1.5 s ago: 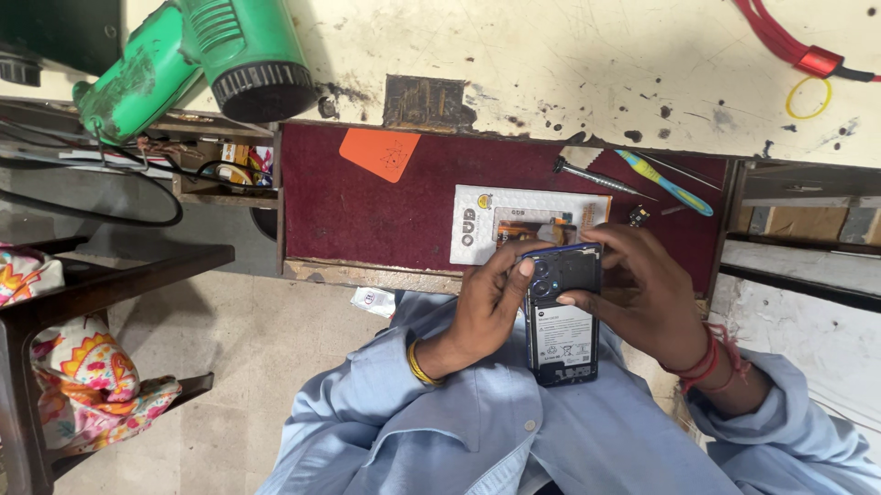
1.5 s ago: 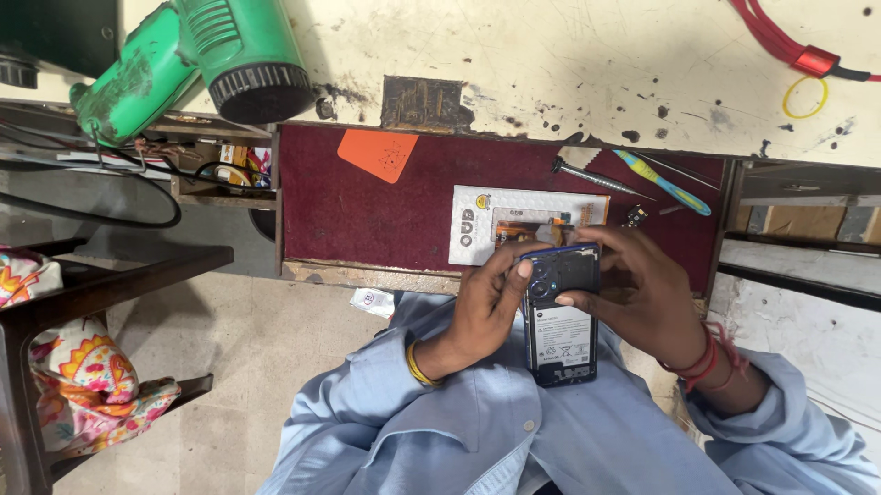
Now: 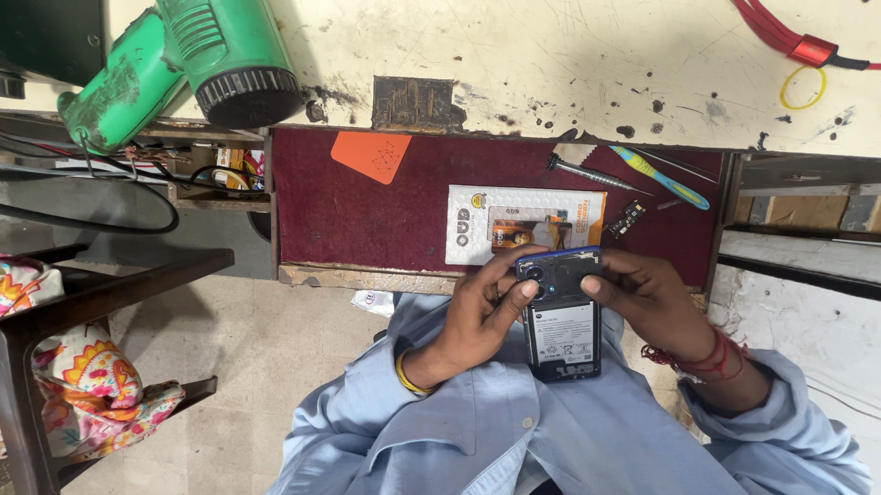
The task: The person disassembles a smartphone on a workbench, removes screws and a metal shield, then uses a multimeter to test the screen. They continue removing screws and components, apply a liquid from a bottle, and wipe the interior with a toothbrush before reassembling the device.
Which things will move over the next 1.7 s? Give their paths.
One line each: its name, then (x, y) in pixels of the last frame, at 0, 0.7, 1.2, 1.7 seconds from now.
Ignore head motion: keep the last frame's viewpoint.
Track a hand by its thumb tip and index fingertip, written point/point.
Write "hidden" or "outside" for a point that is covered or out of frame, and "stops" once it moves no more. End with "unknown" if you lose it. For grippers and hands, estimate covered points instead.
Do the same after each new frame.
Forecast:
blue smartphone with back cover removed: (562, 313) (564, 314) (559, 295) (567, 241)
left hand: (532, 285)/(542, 251) (533, 289)/(542, 250) (522, 262)/(534, 226) (519, 223)/(535, 197)
right hand: (588, 283)/(571, 270) (595, 275)/(576, 275) (582, 265)/(564, 254) (543, 285)/(549, 236)

